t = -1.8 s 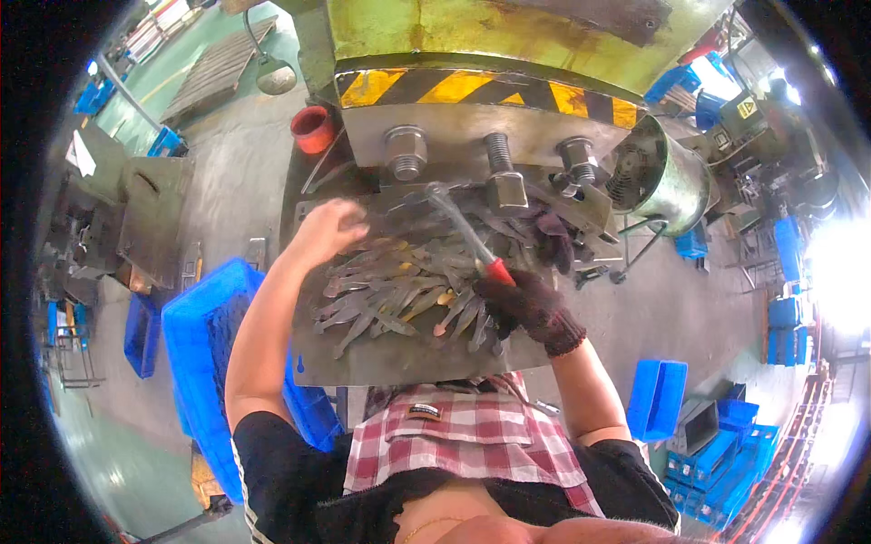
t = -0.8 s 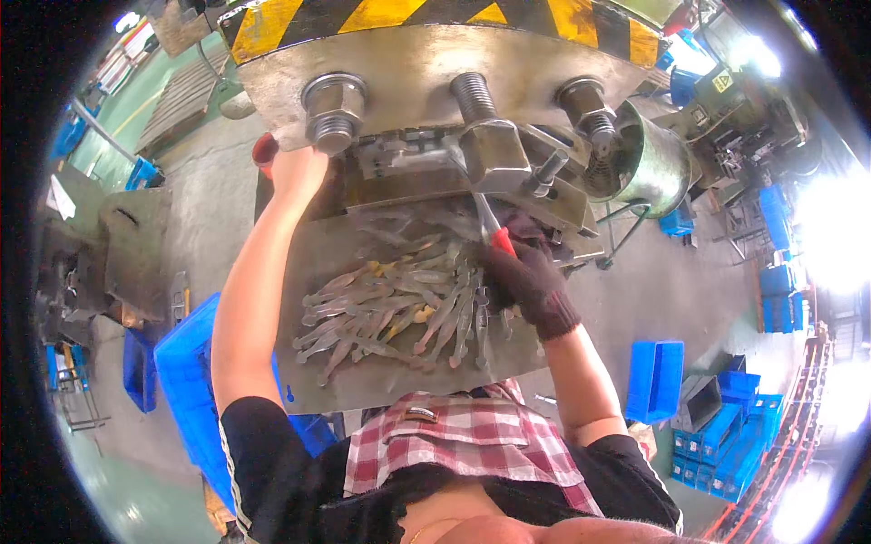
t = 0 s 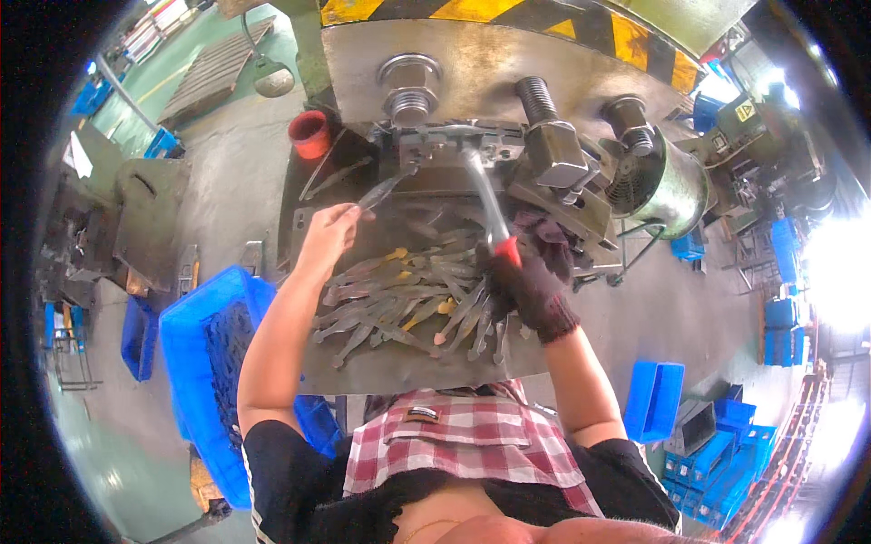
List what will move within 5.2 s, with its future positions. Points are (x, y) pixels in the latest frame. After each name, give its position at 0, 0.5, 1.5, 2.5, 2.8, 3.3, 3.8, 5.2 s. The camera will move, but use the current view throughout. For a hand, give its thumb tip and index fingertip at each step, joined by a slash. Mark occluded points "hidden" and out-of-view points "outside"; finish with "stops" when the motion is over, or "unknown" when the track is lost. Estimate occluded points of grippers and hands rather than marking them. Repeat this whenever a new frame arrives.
red-handled metal pickup tool: (493, 214) (465, 246) (512, 223) (490, 221) (463, 243) (483, 237) (511, 218) (482, 166)
flat metal blank: (385, 188) (416, 201) (465, 168) (457, 130) (457, 130) (457, 130) (457, 130) hidden
flat metal blank: hidden hidden (434, 143) (403, 189) (419, 201) (443, 192) (468, 167) (449, 125)
flat metal blank: hidden hidden hidden hidden hidden (404, 232) (426, 143) (361, 174)
left hand: (356, 207)/(369, 216) (384, 217)/(391, 199) (409, 136)/(411, 128) (373, 208)/(372, 198) (382, 215)/(387, 196) (371, 238)/(368, 227) (395, 149)/(390, 151) (330, 201)/(329, 200)
right hand: (486, 254)/(492, 265) (480, 288)/(474, 301) (518, 264)/(511, 277) (495, 266)/(494, 273) (482, 288)/(476, 298) (491, 280)/(488, 293) (521, 263)/(511, 276) (476, 210)/(486, 211)

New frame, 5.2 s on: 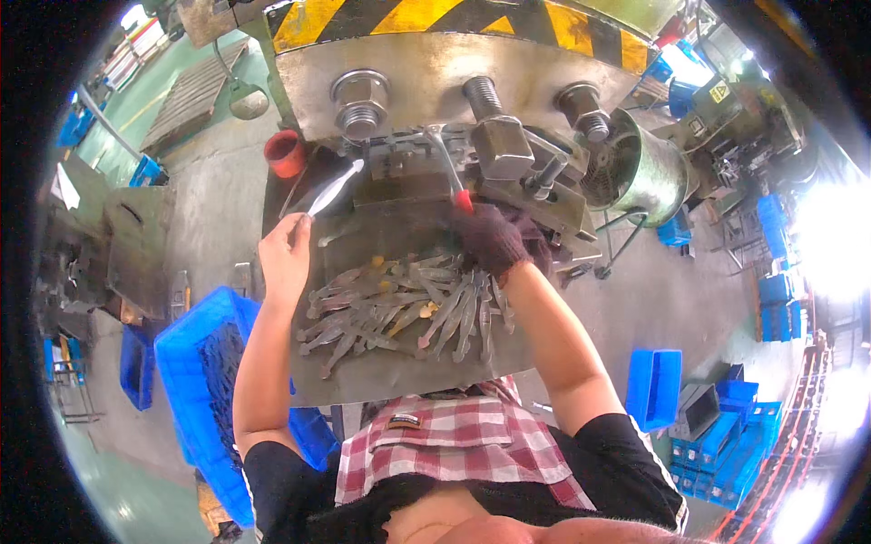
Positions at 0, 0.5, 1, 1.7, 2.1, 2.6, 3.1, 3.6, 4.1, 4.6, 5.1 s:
red-handled metal pickup tool: (450, 171) (439, 244) (446, 250) (478, 225) (458, 177) (450, 174) (434, 245) (474, 246) (476, 224) (458, 177) (467, 183)
flat metal blank: (333, 189) (357, 201) (394, 214) (427, 181) (416, 135) (412, 137) (416, 136) hidden hidden hidden hidden
flat metal blank: hidden hidden hidden (401, 152) (366, 166) (323, 186) (391, 208) (425, 197) (426, 178) (412, 139) (415, 138)
flat metal blank: hidden hidden hidden hidden hidden hidden hidden (415, 231) (387, 161) (316, 152) (348, 194)
left hand: (305, 218)/(304, 217) (325, 227)/(323, 220) (327, 237)/(321, 217) (375, 158)/(368, 158) (310, 150)/(308, 153) (299, 210)/(297, 207) (355, 215)/(362, 226) (377, 242)/(374, 232) (361, 171)/(354, 170) (311, 160)/(307, 161) (323, 213)/(332, 219)
right hand: (447, 215)/(459, 215) (463, 286)/(454, 291) (464, 288)/(458, 301) (488, 268)/(484, 282) (451, 216)/(459, 225) (440, 219)/(457, 224) (454, 289)/(451, 293) (477, 280)/(476, 286) (485, 268)/(481, 274) (456, 212)/(469, 225) (466, 229)/(478, 241)

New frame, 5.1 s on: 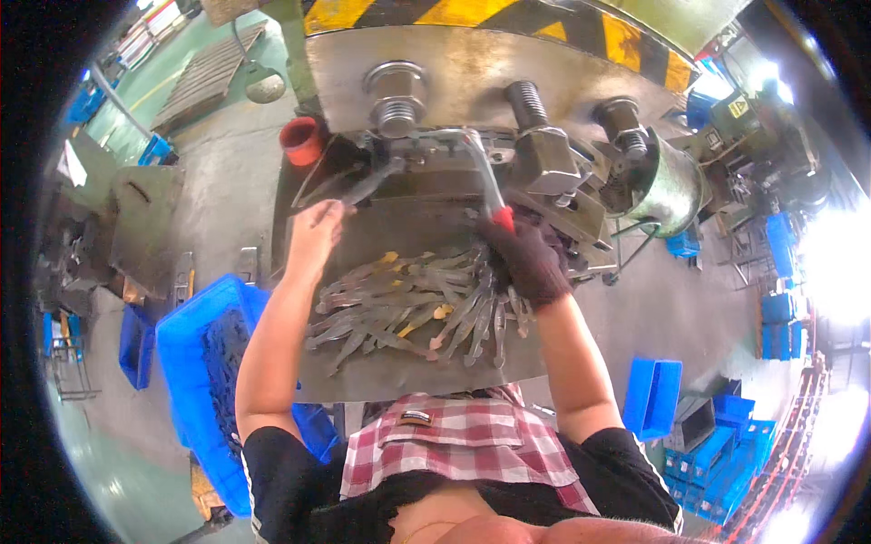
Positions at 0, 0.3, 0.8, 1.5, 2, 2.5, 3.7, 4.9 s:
red-handled metal pickup tool: (490, 184) (446, 251) (507, 241) (521, 237) (497, 192) (486, 171) (514, 244) (485, 170)
flat metal blank: (369, 185) (393, 203) (459, 190) (474, 187) (456, 137) (441, 132) hidden hidden
flat metal blank: hidden hidden hidden (375, 166) (365, 171) (357, 176) (467, 198) (442, 129)
flat metal blank: hidden hidden hidden hidden hidden hidden (400, 251) (349, 172)
left hand: (342, 202)/(351, 209) (359, 212)/(367, 223) (433, 280)/(437, 257) (355, 175)/(351, 170) (347, 131)/(339, 132) (323, 192)/(322, 190) (363, 253)/(360, 246) (320, 196)/(319, 198)
right hand: (486, 230)/(496, 243) (462, 297)/(460, 297) (508, 287)/(506, 292) (518, 278)/(512, 284) (490, 230)/(493, 241) (485, 216)/(494, 225) (512, 279)/(508, 287) (476, 206)/(485, 220)

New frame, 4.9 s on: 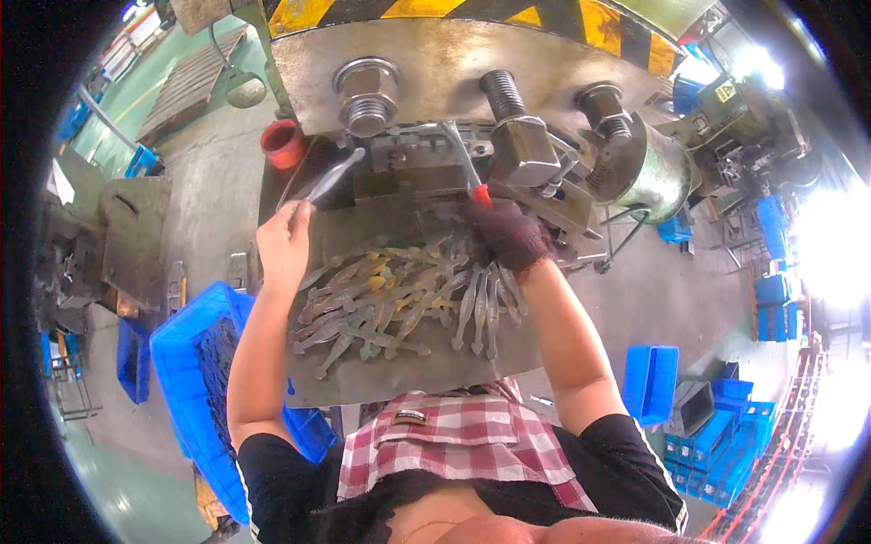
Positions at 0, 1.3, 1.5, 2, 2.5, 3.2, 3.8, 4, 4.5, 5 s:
red-handled metal pickup tool: (468, 166) (502, 251) (508, 236) (501, 233) (505, 229) (464, 166) (445, 253) (452, 254) (489, 245) (497, 211)
flat metal blank: (332, 177) (436, 183) (461, 186) (462, 183) (458, 173) (417, 129) (428, 130) stops
flat metal blank: hidden hidden hidden (417, 219) (381, 197) (325, 166) (386, 209) (394, 212) (446, 202) (441, 163)
flat metal blank: hidden hidden hidden hidden hidden hidden hidden hidden (387, 251) (411, 140)
left hand: (304, 204)/(304, 205) (392, 203)/(400, 186) (368, 223)/(369, 209) (385, 237)/(378, 226) (363, 125)/(360, 113) (303, 199)/(299, 193) (353, 223)/(362, 227) (356, 223)/(362, 225) (360, 256)/(354, 238) (385, 140)/(377, 140)
right hand: (462, 203)/(472, 216) (502, 288)/(499, 292) (508, 274)/(504, 280) (507, 277)/(502, 285) (507, 271)/(503, 283) (462, 208)/(470, 215) (470, 305)/(459, 298) (471, 299)/(465, 297) (494, 280)/(490, 281) (509, 257)/(504, 263)

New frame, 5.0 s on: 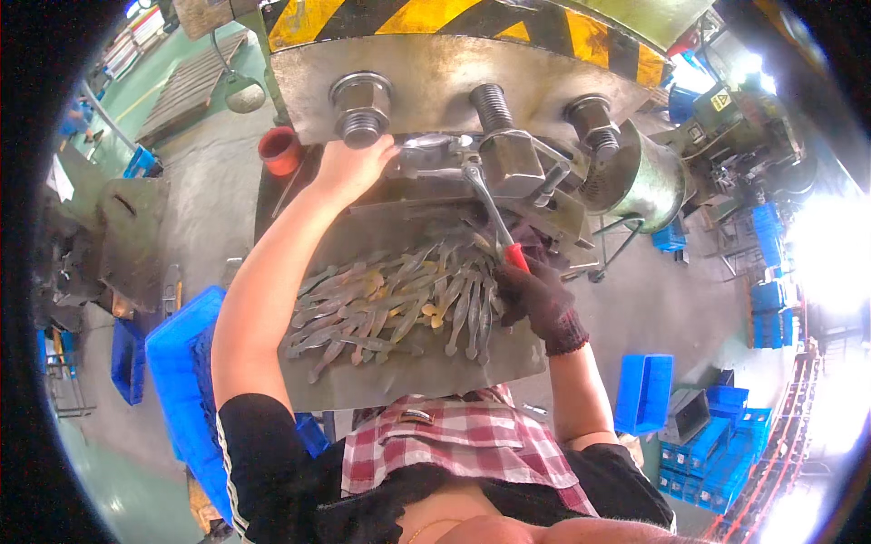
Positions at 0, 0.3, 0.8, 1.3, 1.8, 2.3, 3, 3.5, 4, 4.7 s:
red-handled metal pickup tool: (497, 220) (482, 192) (465, 176) (431, 261) (434, 259) (480, 242) (468, 178) (469, 168) (448, 235) (428, 275)
flat metal blank: (442, 171) (427, 146) (422, 139) (423, 140) hidden hidden hidden hidden hidden hidden
flat metal blank: (412, 148) (385, 162) (339, 187) (378, 211) (385, 226) (436, 200) (422, 141) (422, 138) (422, 138) hidden
flat metal blank: hidden hidden hidden hidden hidden (337, 216) (329, 156) (334, 190) (350, 220) (370, 240)
left hand: (387, 147)/(379, 147) (325, 130)/(317, 130) (310, 202)/(305, 201) (343, 222)/(343, 232) (299, 276)/(293, 256) (308, 226)/(301, 227) (316, 167)/(310, 168) (312, 214)/(308, 212) (324, 240)/(324, 240) (330, 269)/(324, 247)
right hand: (507, 266)/(502, 272) (488, 236)/(486, 242) (465, 216)/(472, 219) (451, 303)/(447, 303) (457, 305)/(446, 311) (490, 287)/(485, 296) (467, 217)/(475, 231) (462, 215)/(475, 216) (454, 288)/(457, 280) (458, 323)/(451, 332)

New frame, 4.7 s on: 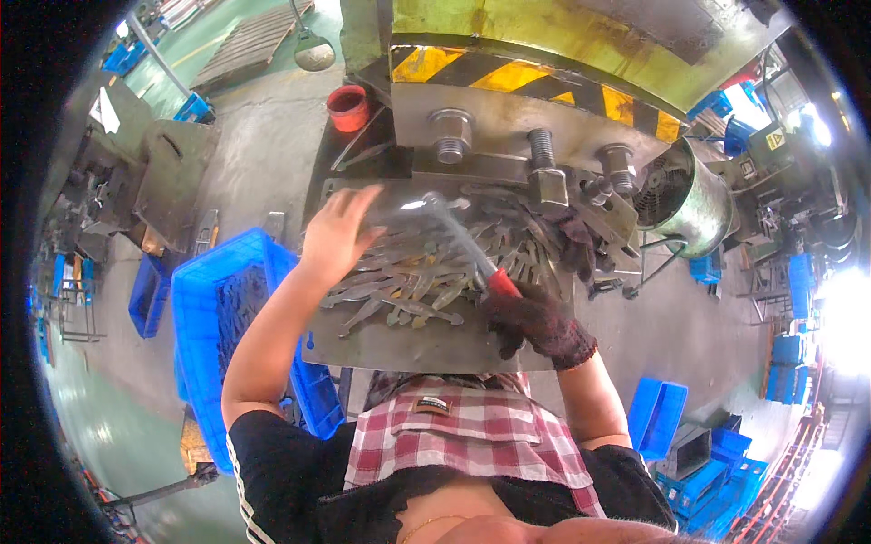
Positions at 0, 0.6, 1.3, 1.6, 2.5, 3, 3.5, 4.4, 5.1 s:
red-handled metal pickup tool: (475, 250) (558, 223) (530, 159) (520, 160) (483, 239) (512, 231) (546, 206) (519, 161) (476, 236)
flat metal blank: (422, 204) (512, 164) (492, 112) (486, 113) hidden hidden hidden hidden hidden
flat metal blank: hidden (445, 154) (378, 116) (373, 146) (429, 199) (473, 182) (503, 149) (482, 116) hidden
flat metal blank: hidden hidden hidden hidden hidden (416, 194) (472, 117) (390, 148) (427, 191)
left hand: (374, 229)/(372, 205) (414, 150)/(407, 140) (352, 128)/(348, 131) (338, 167)/(335, 171) (390, 215)/(401, 198) (376, 197)/(379, 191) (445, 109)/(438, 109) (362, 166)/(360, 164) (390, 205)/(401, 182)
right hand: (498, 303)/(487, 312) (557, 273)/(547, 276) (527, 195)/(524, 202) (510, 202)/(514, 205) (506, 284)/(495, 301) (516, 280)/(511, 290) (544, 250)/(534, 261) (509, 206)/(520, 213) (495, 279)/(486, 294)

